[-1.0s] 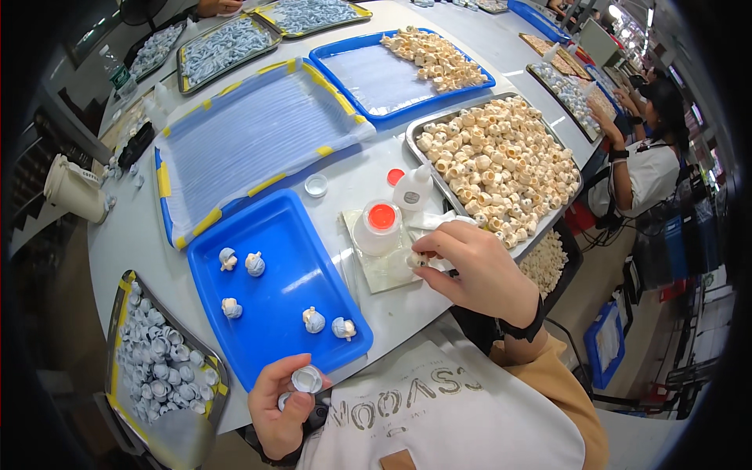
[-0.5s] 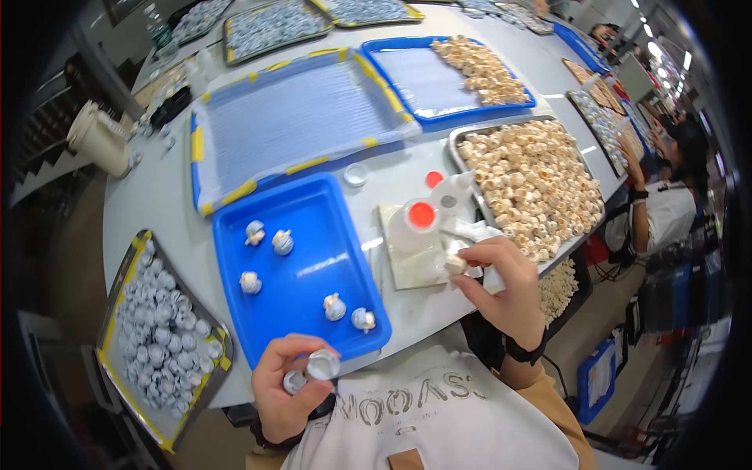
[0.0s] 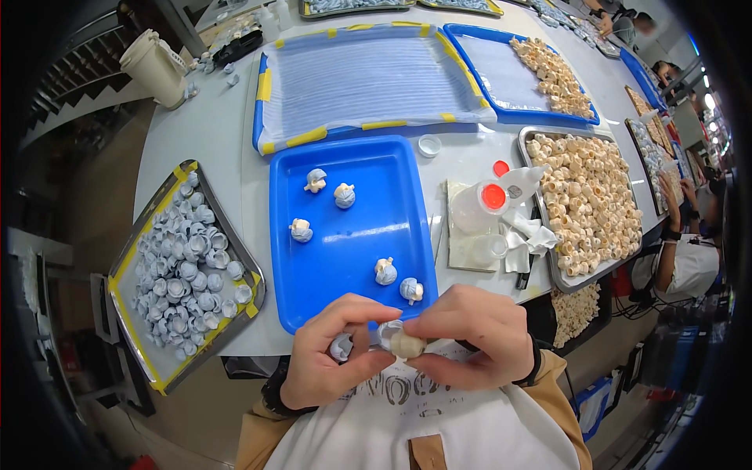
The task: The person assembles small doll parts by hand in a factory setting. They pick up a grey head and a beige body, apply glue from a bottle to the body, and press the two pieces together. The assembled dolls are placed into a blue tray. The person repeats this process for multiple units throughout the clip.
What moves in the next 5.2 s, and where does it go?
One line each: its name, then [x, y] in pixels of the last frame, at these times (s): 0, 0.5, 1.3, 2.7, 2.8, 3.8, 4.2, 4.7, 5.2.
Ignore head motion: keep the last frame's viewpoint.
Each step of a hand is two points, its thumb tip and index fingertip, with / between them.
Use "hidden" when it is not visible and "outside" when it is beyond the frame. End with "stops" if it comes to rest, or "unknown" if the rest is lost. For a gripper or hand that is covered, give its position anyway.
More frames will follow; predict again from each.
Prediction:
grey cup-shaped doll head shell: [390, 335] [334, 325] hidden hidden hidden hidden hidden hidden hidden
beige doll body piece: [407, 344] [342, 330] hidden hidden hidden hidden hidden hidden hidden
grey cup-shaped doll head shell: [342, 348] [311, 351] hidden hidden hidden hidden hidden hidden hidden
left hand: [390, 356]/[391, 314] [358, 334]/[332, 312] [377, 345]/[358, 292] [286, 305]/[292, 267] [273, 303]/[276, 266] [277, 298]/[284, 262] [316, 341]/[320, 318] [335, 352]/[342, 314] [313, 349]/[325, 315]
right hand: [415, 360]/[413, 328] [377, 352]/[391, 323] [360, 388]/[382, 338] [568, 253]/[583, 244] [579, 239]/[592, 233] [565, 243]/[571, 236] [498, 353]/[514, 349] [407, 465]/[397, 456] [386, 464]/[381, 456]

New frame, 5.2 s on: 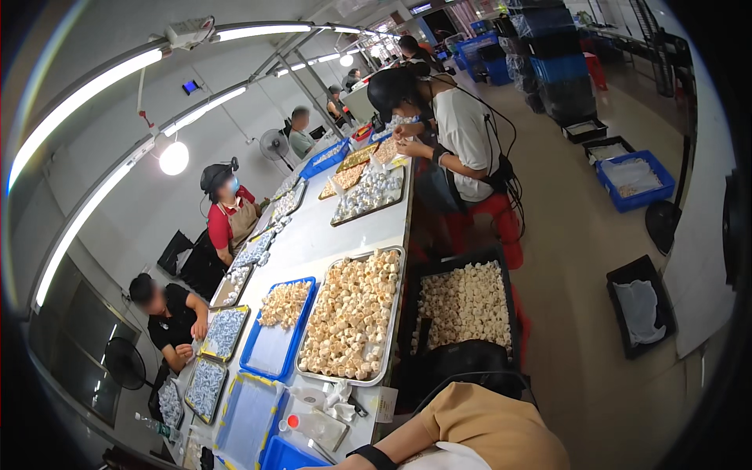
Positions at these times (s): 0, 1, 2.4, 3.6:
beige doll body piece: hidden hidden [320, 419] outside
right hand: outside [328, 421]/[315, 414] [330, 423]/[320, 417] outside

